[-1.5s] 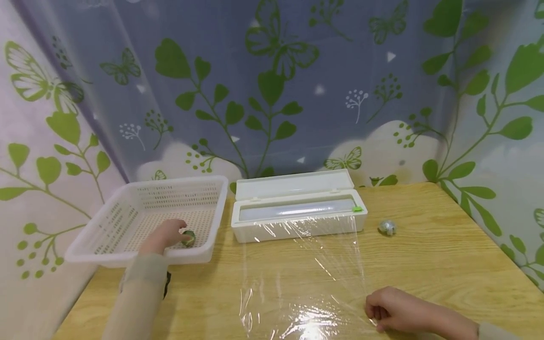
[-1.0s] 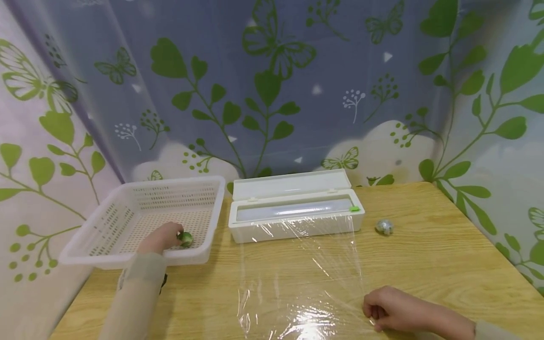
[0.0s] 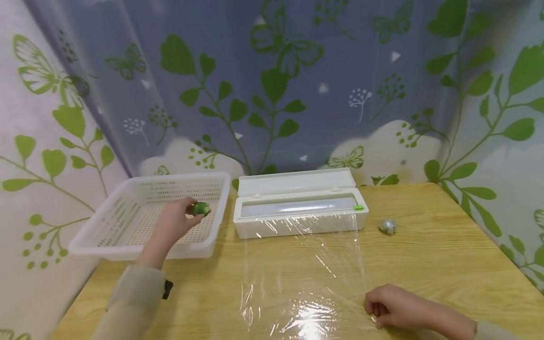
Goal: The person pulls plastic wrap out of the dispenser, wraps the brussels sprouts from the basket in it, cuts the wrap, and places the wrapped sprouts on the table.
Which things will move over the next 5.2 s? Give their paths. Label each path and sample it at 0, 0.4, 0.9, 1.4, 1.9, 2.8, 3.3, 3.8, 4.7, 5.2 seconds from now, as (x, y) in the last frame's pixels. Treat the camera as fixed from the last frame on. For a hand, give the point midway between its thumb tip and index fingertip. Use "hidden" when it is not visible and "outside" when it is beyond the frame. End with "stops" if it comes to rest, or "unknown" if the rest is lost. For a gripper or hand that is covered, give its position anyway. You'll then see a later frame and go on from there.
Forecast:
green brussels sprout: (201, 209) (245, 231) (298, 290) (308, 301) (307, 300) (306, 299) (306, 294) (305, 283) (302, 277) (302, 277)
sheet of clear plastic wrap: (303, 276) (303, 276) (305, 274) (305, 274) (306, 273) (303, 265) (303, 262) (302, 257) stops
left hand: (205, 209) (247, 231) (294, 288) (303, 298) (303, 295) (270, 320) (267, 292) (256, 276) stops
right hand: (367, 313) (367, 313) (367, 313) (365, 315) (368, 324) (356, 288) (354, 271) (350, 262) (347, 272) (348, 271)

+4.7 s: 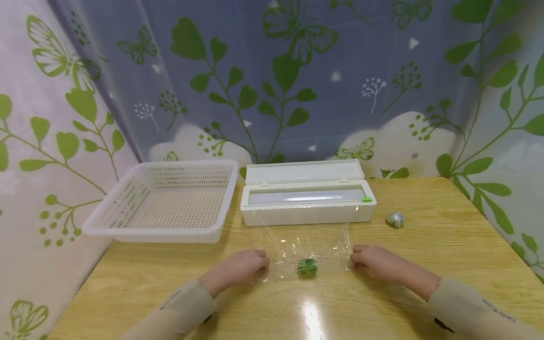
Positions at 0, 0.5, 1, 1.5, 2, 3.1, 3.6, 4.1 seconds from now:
green brussels sprout: (307, 267) (307, 267) (303, 260) (303, 255) (304, 252) (305, 244) stops
sheet of clear plastic wrap: (303, 246) (306, 245) (306, 242) (306, 241) (305, 241) (305, 236) stops
left hand: (263, 267) (264, 265) (263, 254) (262, 249) (262, 254) (262, 240) (263, 238) (261, 246)
right hand: (352, 264) (353, 263) (353, 252) (348, 244) (348, 247) (345, 240) (346, 239) (345, 244)

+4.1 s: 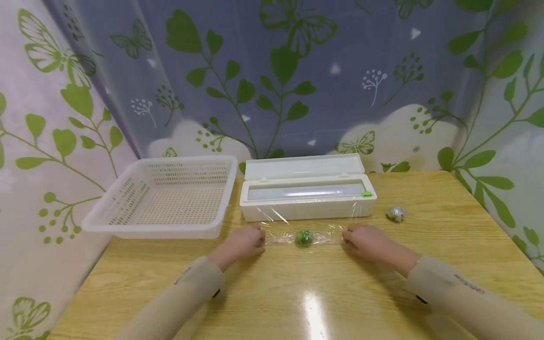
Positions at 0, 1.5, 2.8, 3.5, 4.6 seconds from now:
sheet of clear plastic wrap: (304, 230) (310, 230) (319, 232) stops
green slide cutter: (366, 194) (366, 194) (368, 195) (368, 195) (339, 196)
left hand: (261, 242) (265, 225) (361, 194) (361, 196) (331, 197)
right hand: (345, 239) (359, 200) (357, 196) (359, 197) (361, 193)

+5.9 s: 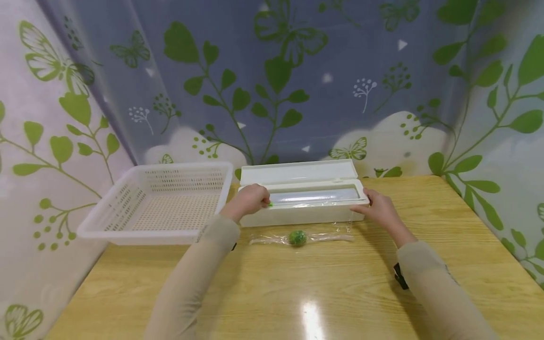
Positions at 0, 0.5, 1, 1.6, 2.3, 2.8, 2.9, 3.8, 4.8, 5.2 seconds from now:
green slide cutter: (269, 204) (254, 205) (246, 205) stops
left hand: (267, 205) (252, 205) (240, 202) (237, 203) (299, 205) (283, 217) (278, 217) (260, 237) (291, 229) (296, 237)
right hand: (353, 196) (353, 196) (353, 197) (350, 196) (343, 219) (349, 221) (349, 220) (344, 232) (301, 228) (297, 236)

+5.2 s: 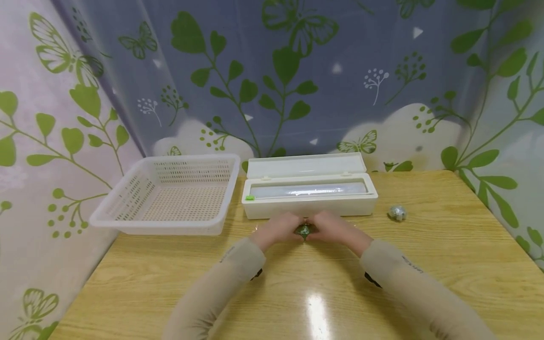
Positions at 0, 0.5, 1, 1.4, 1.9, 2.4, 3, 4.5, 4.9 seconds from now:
green brussels sprout: (304, 230) (313, 210) (317, 225) (311, 243) (313, 245) (315, 235) (312, 247) (316, 250) (318, 250)
sheet of clear plastic wrap: (304, 230) (313, 211) (318, 233) (311, 252) (311, 250) (317, 232) (313, 247) (316, 249) (317, 248)
left hand: (302, 231) (311, 226) (307, 227) (302, 243) (304, 241) (312, 236) (312, 241) stops
right hand: (304, 230) (311, 213) (318, 224) (313, 243) (317, 239) stops

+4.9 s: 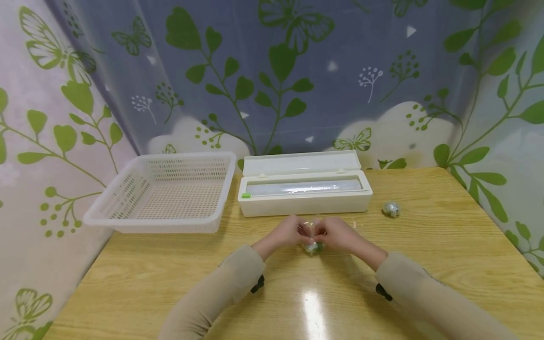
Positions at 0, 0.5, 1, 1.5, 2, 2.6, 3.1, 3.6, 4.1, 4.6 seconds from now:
green brussels sprout: (314, 246) (313, 247) (308, 239) (308, 242) (310, 244) (309, 245) (308, 242) (307, 242) (307, 244) (308, 231)
sheet of clear plastic wrap: (313, 245) (314, 244) (308, 238) (308, 240) (314, 245) (319, 251) (318, 254) (316, 258) (313, 260) (308, 245)
left hand: (311, 237) (311, 239) (306, 231) (307, 234) (306, 235) (308, 233) (311, 231) (310, 232) (310, 227) (307, 225)

